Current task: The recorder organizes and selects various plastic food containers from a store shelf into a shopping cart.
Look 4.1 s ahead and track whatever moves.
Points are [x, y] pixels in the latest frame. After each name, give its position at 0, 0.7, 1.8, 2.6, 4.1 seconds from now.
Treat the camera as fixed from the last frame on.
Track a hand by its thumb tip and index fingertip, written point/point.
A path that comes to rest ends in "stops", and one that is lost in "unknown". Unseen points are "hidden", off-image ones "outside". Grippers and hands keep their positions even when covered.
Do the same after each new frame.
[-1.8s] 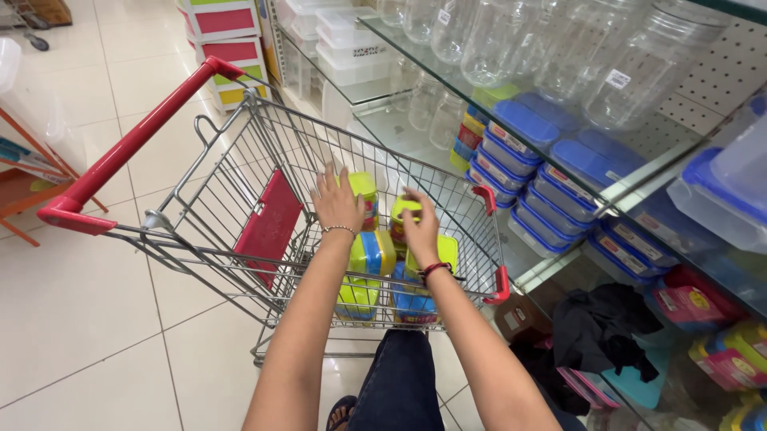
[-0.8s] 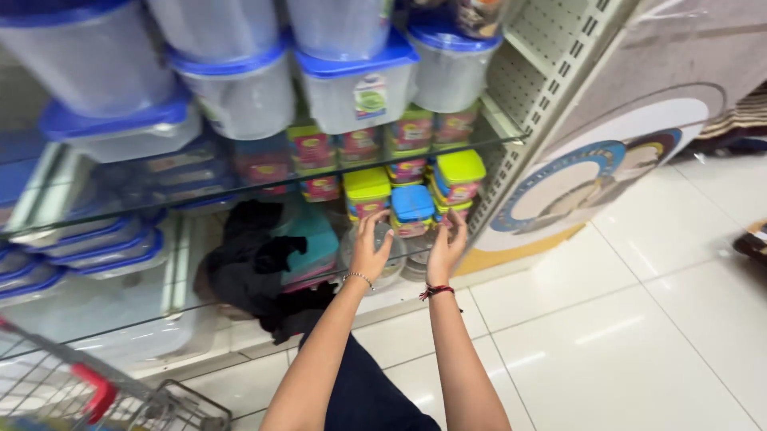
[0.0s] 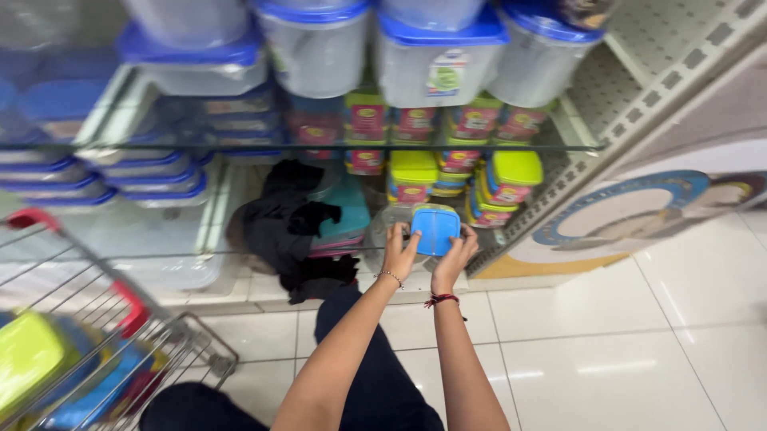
small container pack with blue lid: [434, 230] outside [61, 288] [15, 363] [15, 363]
stack of container packs with green lids: [506, 186] [506, 186] [506, 186] [506, 186] [500, 202]
left hand: [419, 233]/[409, 229] outside [58, 298]/[57, 293] [136, 252]/[131, 232] [478, 198]/[473, 201]
right hand: [456, 237]/[460, 225] [57, 264]/[64, 234] [93, 282]/[101, 270] [232, 231]/[219, 219] [536, 213]/[512, 209]

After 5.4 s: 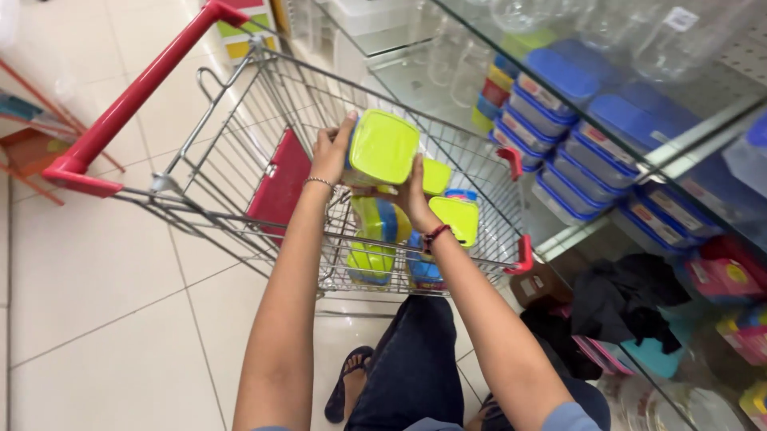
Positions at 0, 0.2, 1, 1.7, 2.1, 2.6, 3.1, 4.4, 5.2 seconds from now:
stack of container packs with green lids: [381, 152] [349, 182] [327, 208] stops
multicolour container pack with green lid: [518, 53] [518, 53] [518, 53] [518, 53] [525, 41] [520, 34] [520, 30] [420, 87] [297, 224]
left hand: [353, 117]/[341, 129] [330, 147]/[309, 166] [339, 155]/[330, 156] [477, 104]/[461, 94] [485, 104]/[464, 103] [479, 82]/[457, 82] [473, 66]/[461, 74] [402, 74]/[382, 58] [425, 108]/[420, 85]
right hand: [423, 156]/[385, 153] [373, 162]/[351, 183] [369, 177]/[370, 178] [507, 119]/[516, 98] [518, 70]/[527, 38] [521, 42]/[522, 25] [515, 53]/[514, 50] [442, 86]/[479, 53] [478, 111]/[483, 96]

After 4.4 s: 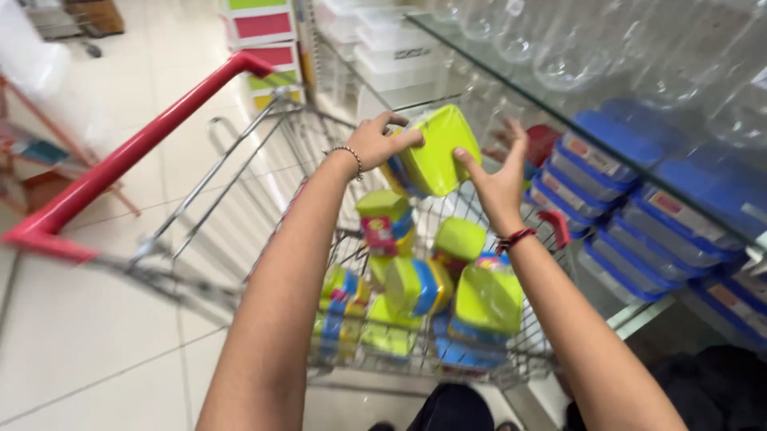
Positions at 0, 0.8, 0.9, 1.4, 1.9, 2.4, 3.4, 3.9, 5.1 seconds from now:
multicolour container pack with green lid: [434, 152] [279, 289] stops
multicolour container pack with red lid: [538, 150] [538, 150] [538, 150] [525, 142] [516, 148] [517, 149] [478, 162] [465, 132] [307, 240]
left hand: [415, 138]/[396, 120] [439, 172]/[435, 149] [460, 168]/[451, 154] [440, 172]/[426, 184] [439, 173]/[429, 178] [443, 168]/[427, 178] [445, 166]/[427, 171] [458, 138]/[439, 123] [429, 246]/[440, 195]
right hand: [458, 152]/[499, 121] [497, 179]/[501, 165] [509, 170]/[514, 157] [509, 147]/[513, 136] [512, 146]/[513, 147] [520, 144]/[519, 136] [477, 171]/[476, 147] [450, 165]/[481, 111] [479, 308]/[478, 282]

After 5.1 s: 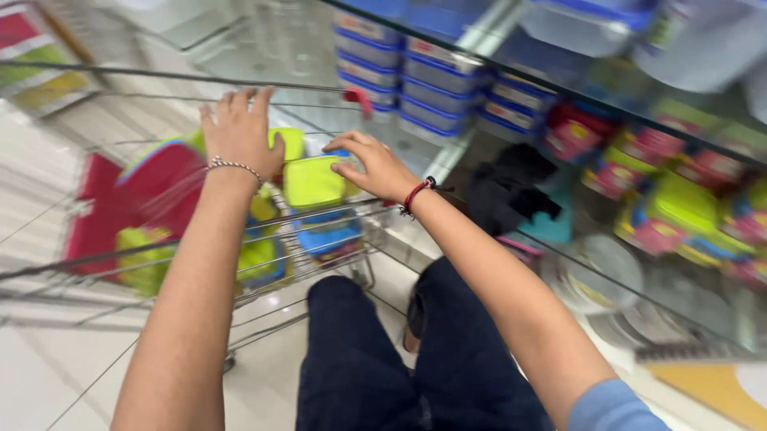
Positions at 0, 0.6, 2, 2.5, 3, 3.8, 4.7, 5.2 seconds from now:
green, blue and yellow container pack with green lid: [671, 218] [671, 218] [606, 227] [327, 73] [260, 137] [351, 202] stops
black cloth: [506, 192] [506, 192] [506, 192] [506, 192] [506, 192] [506, 192] [544, 229] [545, 241]
left hand: [279, 143]/[265, 92] [563, 213]/[574, 193] [599, 235]/[568, 221] [326, 97]/[274, 48] [265, 163]/[256, 115] [597, 209]/[615, 190] [492, 188]/[493, 171] [496, 199]/[501, 175]
right hand: [337, 173]/[329, 153] [634, 233]/[677, 228] [624, 252]/[630, 247] [345, 129]/[361, 101] [301, 163]/[289, 131] [675, 240]/[697, 230] [504, 200]/[533, 185] [542, 189]/[558, 173]

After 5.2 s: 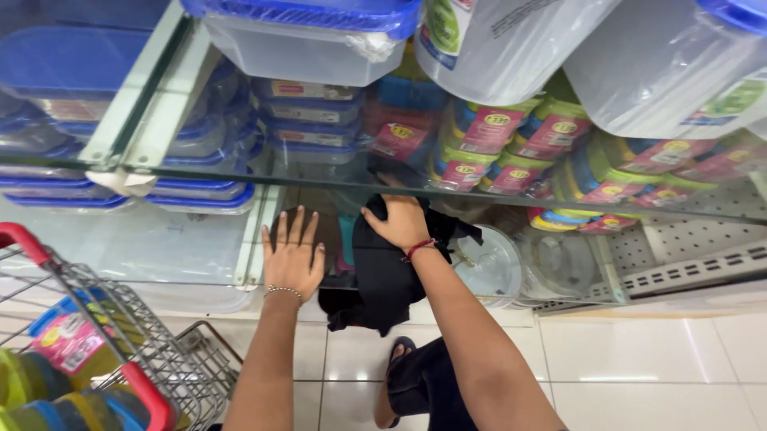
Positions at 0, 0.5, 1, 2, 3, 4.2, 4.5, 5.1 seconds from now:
black cloth: [398, 257] [490, 263] [517, 284] [449, 261] [470, 278] [517, 241] [462, 255] [405, 227]
left hand: [321, 248]/[313, 214] [353, 242]/[315, 209] [373, 268]/[323, 230] [379, 270]/[336, 229] [379, 265]/[334, 230] [389, 292]/[338, 232] [388, 302]/[337, 231] [335, 296]/[272, 235]
right hand: [366, 213]/[375, 185] [472, 213]/[496, 192] [498, 257]/[510, 233] [417, 237]/[447, 211] [449, 296]/[454, 256] [558, 212]/[560, 201] [424, 274]/[443, 238] [380, 224]/[388, 208]

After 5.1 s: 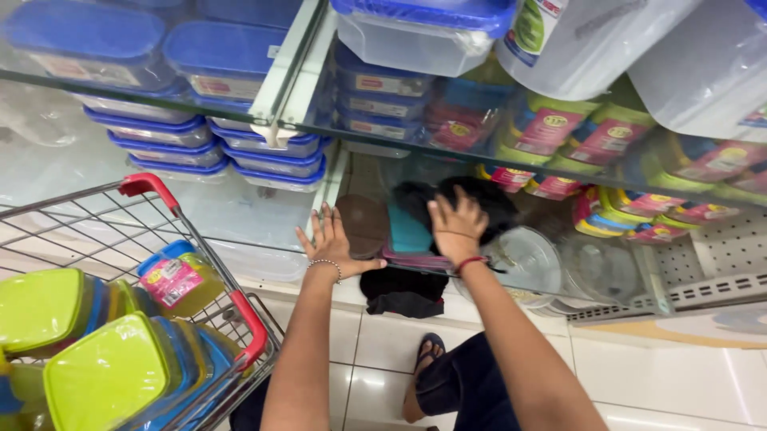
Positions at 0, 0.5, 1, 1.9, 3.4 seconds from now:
black cloth: [455, 210] [386, 207] [550, 259] [564, 249] [564, 249]
stack of small container packs with green lids: [647, 192] [647, 192] [647, 192] [696, 168] [709, 173]
left hand: [384, 268]/[331, 207] [381, 275]/[329, 209] [372, 237]/[318, 207] [635, 150]/[613, 132] [645, 128]/[606, 161]
right hand: [429, 207]/[436, 195] [358, 228]/[360, 214] [504, 272]/[520, 248] [676, 192]/[665, 175] [737, 171]/[642, 177]

